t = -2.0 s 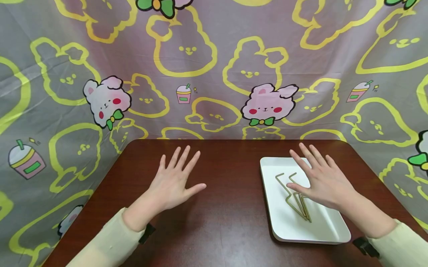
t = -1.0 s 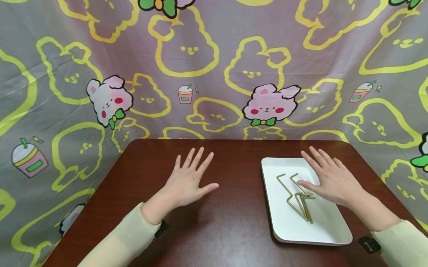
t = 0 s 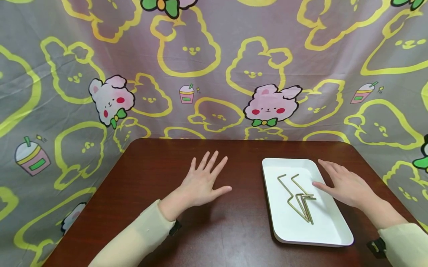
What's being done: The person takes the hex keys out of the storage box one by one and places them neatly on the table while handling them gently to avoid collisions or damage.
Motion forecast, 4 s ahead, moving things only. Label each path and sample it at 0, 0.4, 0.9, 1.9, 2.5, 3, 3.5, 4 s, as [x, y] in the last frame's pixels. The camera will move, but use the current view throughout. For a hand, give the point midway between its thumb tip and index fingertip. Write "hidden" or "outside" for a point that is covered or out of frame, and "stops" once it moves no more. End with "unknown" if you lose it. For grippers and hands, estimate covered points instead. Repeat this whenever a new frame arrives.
right hand: [317, 173] [319, 178] [319, 183] [322, 188] stops

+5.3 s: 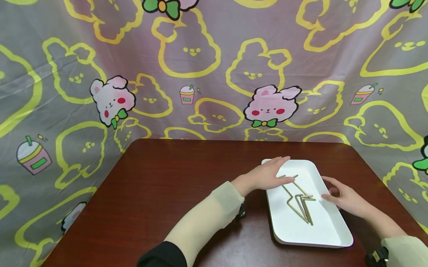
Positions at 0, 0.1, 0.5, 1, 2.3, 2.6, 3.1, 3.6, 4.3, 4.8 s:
left hand: [292, 168] [293, 167] [296, 169] [286, 176] [285, 180] [285, 180] [284, 179] [283, 178] [284, 178] [287, 177]

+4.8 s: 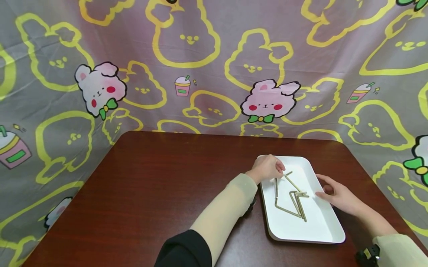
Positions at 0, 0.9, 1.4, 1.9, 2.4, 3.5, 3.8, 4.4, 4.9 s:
gold L-shaped hex key: [276, 185] [277, 179] [270, 172] [263, 170] [248, 168] [197, 175] [192, 176] [189, 179] [189, 179]
left hand: [283, 174] [285, 166] [278, 160] [270, 158] [255, 157] [203, 164] [198, 165] [195, 168] [195, 169]

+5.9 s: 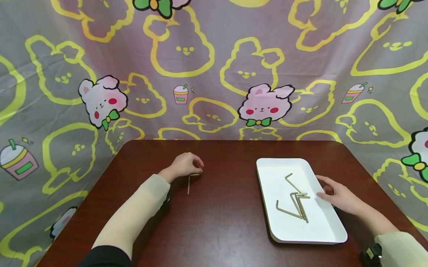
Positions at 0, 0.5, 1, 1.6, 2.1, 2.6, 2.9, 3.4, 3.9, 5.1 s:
left hand: [202, 170] [231, 162] [265, 170] [285, 189] [284, 204] [286, 214] [285, 213] [284, 213] [283, 213] [284, 209]

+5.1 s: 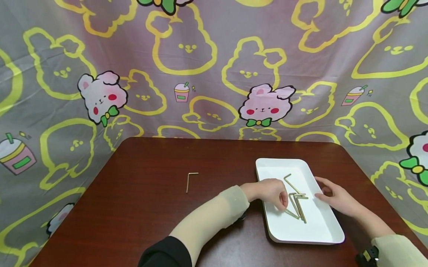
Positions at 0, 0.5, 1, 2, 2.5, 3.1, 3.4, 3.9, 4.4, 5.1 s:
gold L-shaped hex key: [288, 211] [288, 206] [281, 194] [238, 183] [222, 186] [216, 188] stops
left hand: [283, 209] [285, 205] [277, 193] [235, 182] [220, 185] [214, 187] [213, 186] [213, 185] [214, 184] [213, 179]

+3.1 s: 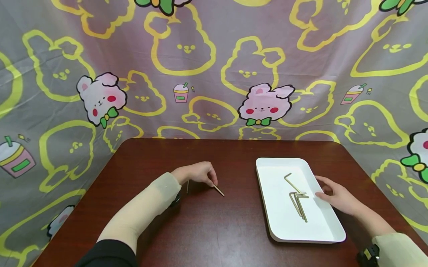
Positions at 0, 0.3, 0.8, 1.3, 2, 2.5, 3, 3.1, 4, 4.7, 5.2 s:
gold L-shaped hex key: [216, 188] [216, 188] [216, 186] [216, 186] [214, 186] [208, 182] [207, 181] [207, 181] [208, 181] [211, 177] [211, 177]
left hand: [214, 188] [214, 187] [213, 185] [214, 184] [213, 179] [212, 175] [212, 175] [212, 175] [213, 174] [229, 169] [251, 162]

